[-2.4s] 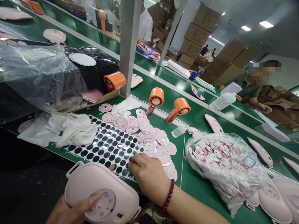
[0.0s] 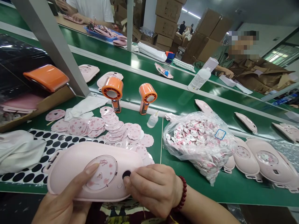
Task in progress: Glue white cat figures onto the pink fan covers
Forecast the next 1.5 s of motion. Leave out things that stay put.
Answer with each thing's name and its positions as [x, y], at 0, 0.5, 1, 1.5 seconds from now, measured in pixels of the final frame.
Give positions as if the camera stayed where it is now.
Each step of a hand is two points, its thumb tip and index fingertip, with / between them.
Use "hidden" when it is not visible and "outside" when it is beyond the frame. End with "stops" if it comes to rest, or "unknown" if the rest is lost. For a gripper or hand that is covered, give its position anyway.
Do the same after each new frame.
pink fan cover: [93, 172] [104, 162] [110, 149] [106, 144]
small glue bottle: [153, 120] [153, 120] [153, 120] [160, 127]
black round sticker: [126, 175] [130, 162] [133, 153] [132, 147]
right hand: [131, 190]/[125, 186] [125, 170]/[129, 147] [146, 132]/[156, 121] [155, 135]/[157, 120]

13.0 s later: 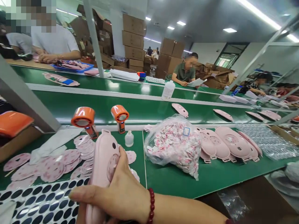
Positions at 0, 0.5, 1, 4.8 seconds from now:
pink fan cover: hidden [75, 190] [85, 195] [109, 176]

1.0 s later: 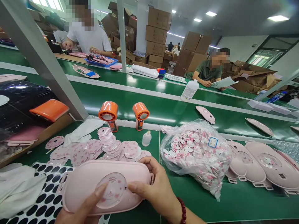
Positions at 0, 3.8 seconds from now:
pink fan cover: [107, 187] [127, 171]
left hand: [106, 186]/[87, 168] [129, 167]/[125, 161]
right hand: [126, 190]/[137, 169] [145, 165]/[143, 166]

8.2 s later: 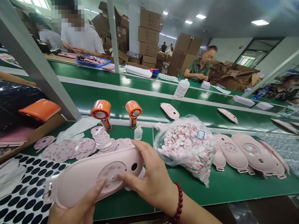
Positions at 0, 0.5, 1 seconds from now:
pink fan cover: [98, 176] [108, 178] [106, 179]
right hand: [118, 181]/[129, 146] [122, 181]/[124, 171] [135, 140]/[140, 132]

